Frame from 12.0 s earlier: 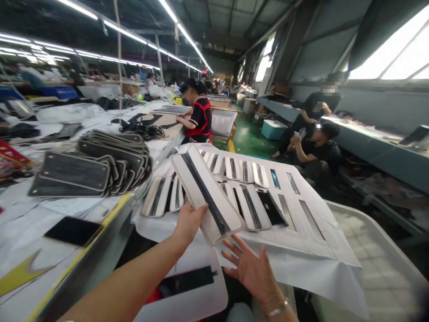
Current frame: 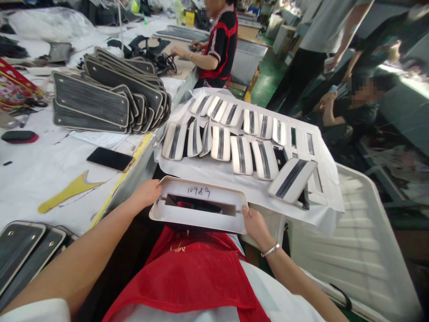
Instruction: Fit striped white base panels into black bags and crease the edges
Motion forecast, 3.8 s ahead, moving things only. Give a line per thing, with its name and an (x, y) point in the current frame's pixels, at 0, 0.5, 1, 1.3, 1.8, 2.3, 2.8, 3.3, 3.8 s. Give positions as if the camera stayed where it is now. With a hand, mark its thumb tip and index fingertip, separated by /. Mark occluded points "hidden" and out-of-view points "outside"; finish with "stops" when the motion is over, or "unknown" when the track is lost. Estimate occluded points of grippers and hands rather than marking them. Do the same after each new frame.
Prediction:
left hand: (159, 185)/(159, 191) (160, 187)/(158, 195) (159, 185)/(162, 203) (162, 201)/(157, 211) (156, 213)/(156, 214) (156, 214)/(159, 214) (163, 208)/(159, 211) unknown
right hand: (242, 205)/(240, 216) (243, 203)/(244, 212) (242, 198)/(245, 210) (238, 203)/(243, 212) (247, 208)/(249, 210) (248, 207)/(250, 210) (245, 205)/(247, 208) (247, 214)/(245, 208) (245, 200)/(248, 207)

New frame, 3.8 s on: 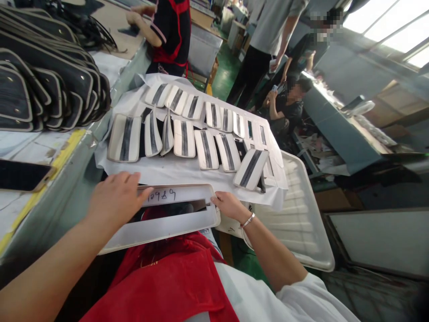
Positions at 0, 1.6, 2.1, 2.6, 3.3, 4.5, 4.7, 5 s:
white slotted tray-shaped template marked 10989: (161, 213) hidden hidden (153, 218) hidden (170, 216) stops
white base panel with dark stripe and black flap: (251, 169) (257, 166) (278, 161) (310, 153) (156, 167) (173, 203) stops
right hand: (212, 198)/(215, 204) (246, 171)/(244, 176) unknown

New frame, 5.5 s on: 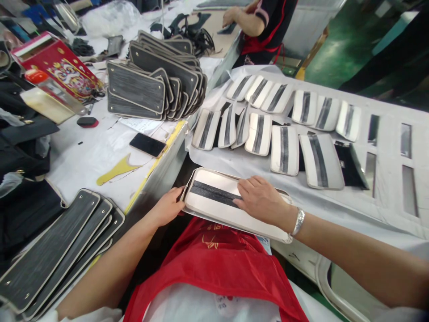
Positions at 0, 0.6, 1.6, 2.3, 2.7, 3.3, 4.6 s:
left hand: (184, 202)/(192, 191) (184, 203)/(192, 190) (189, 189)/(185, 196) (185, 181)/(187, 192) (191, 183)/(188, 192) (195, 186)/(189, 191) (194, 187)/(191, 187)
right hand: (236, 200)/(239, 189) (203, 212)/(197, 196) (200, 210)/(194, 194) (202, 210)/(195, 195) (202, 210)/(196, 195) (201, 210)/(195, 195) (231, 213)/(233, 197)

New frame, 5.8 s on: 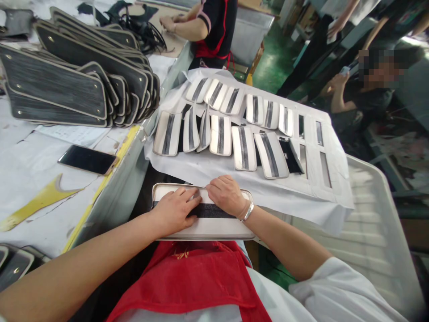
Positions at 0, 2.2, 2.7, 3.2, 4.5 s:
white slotted tray-shaped template marked 10989: (202, 213) (201, 211) (197, 212) (195, 214) (192, 214)
white base panel with dark stripe and black flap: (202, 210) (201, 209) (197, 210) (195, 211) (192, 211)
left hand: (194, 215)/(200, 200) (244, 224)/(252, 218) (244, 226)/(251, 217) (242, 226)/(250, 217) (237, 228)/(249, 219)

